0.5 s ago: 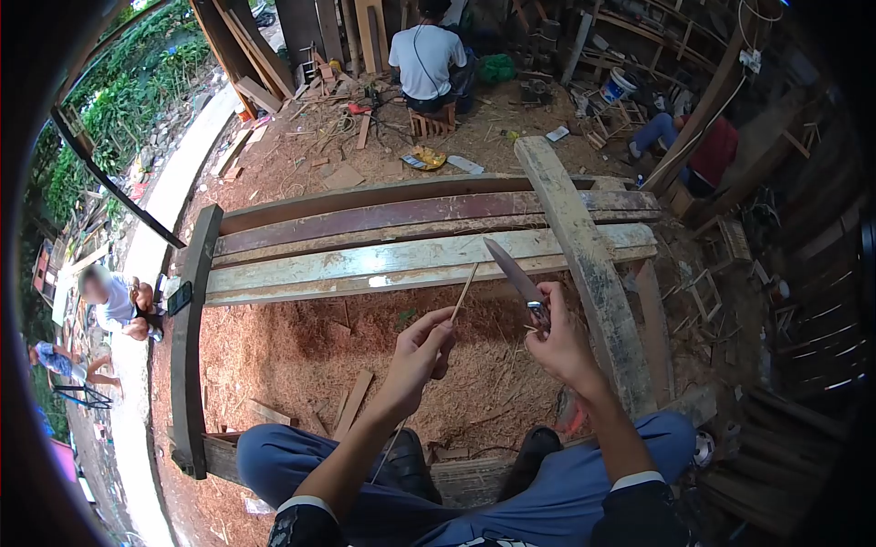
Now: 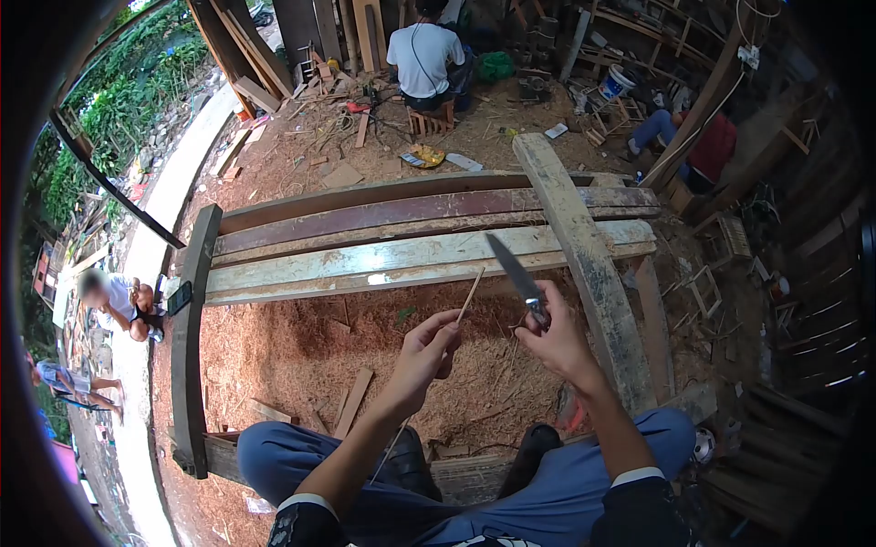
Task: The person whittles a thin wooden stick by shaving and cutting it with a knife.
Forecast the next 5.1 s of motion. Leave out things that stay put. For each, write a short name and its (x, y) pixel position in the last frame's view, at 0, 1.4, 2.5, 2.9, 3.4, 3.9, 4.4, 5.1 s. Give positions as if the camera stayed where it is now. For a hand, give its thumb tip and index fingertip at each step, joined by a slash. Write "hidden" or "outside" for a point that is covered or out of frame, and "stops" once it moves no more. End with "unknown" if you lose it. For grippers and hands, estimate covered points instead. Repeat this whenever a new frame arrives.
knife with steel blade: (521, 280) (485, 340) (442, 328) (496, 292) (483, 334) (603, 259) (476, 358) (550, 285)
thin wooden stick: (446, 341) (472, 352) (432, 351) (427, 351) (457, 352) (465, 368) (460, 367) (455, 370)
left hand: (455, 324)/(467, 315) (479, 347)/(492, 345) (438, 340)/(449, 339) (434, 336)/(449, 319) (464, 336)/(471, 333) (472, 357)/(480, 350) (464, 358)/(471, 336) (457, 370)/(471, 352)
right hand: (521, 329)/(529, 291) (481, 358)/(500, 338) (439, 345)/(456, 323) (489, 307)/(519, 297) (484, 344)/(505, 333) (591, 270)/(599, 281) (472, 376)/(505, 361) (538, 289)/(557, 303)

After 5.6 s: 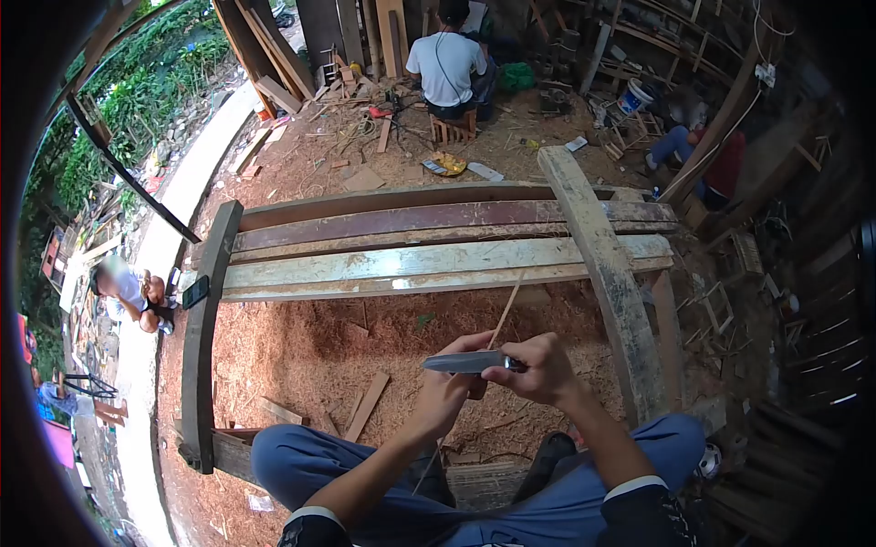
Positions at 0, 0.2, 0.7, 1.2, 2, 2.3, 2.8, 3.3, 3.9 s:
knife with steel blade: (482, 361) (491, 367) (533, 348) (584, 304) (497, 350) (512, 351) (550, 303) (500, 351) (615, 264)
thin wooden stick: (476, 369) (493, 367) (514, 362) (473, 364) (493, 356) (507, 358) (478, 357) (485, 361) (459, 366)
left hand: (484, 354)/(491, 334) (492, 363)/(504, 343) (514, 361)/(523, 341) (478, 344)/(482, 334) (498, 349)/(505, 329) (505, 351)/(517, 337) (483, 339)/(489, 325) (495, 354)/(502, 339) (468, 347)/(475, 330)
right hand: (481, 379)/(508, 369) (492, 386)/(526, 370) (534, 360)/(576, 348) (580, 316)/(607, 326) (494, 369)/(530, 353) (516, 357)/(557, 343) (547, 318)/(574, 326) (504, 366)/(537, 350) (612, 270)/(618, 286)

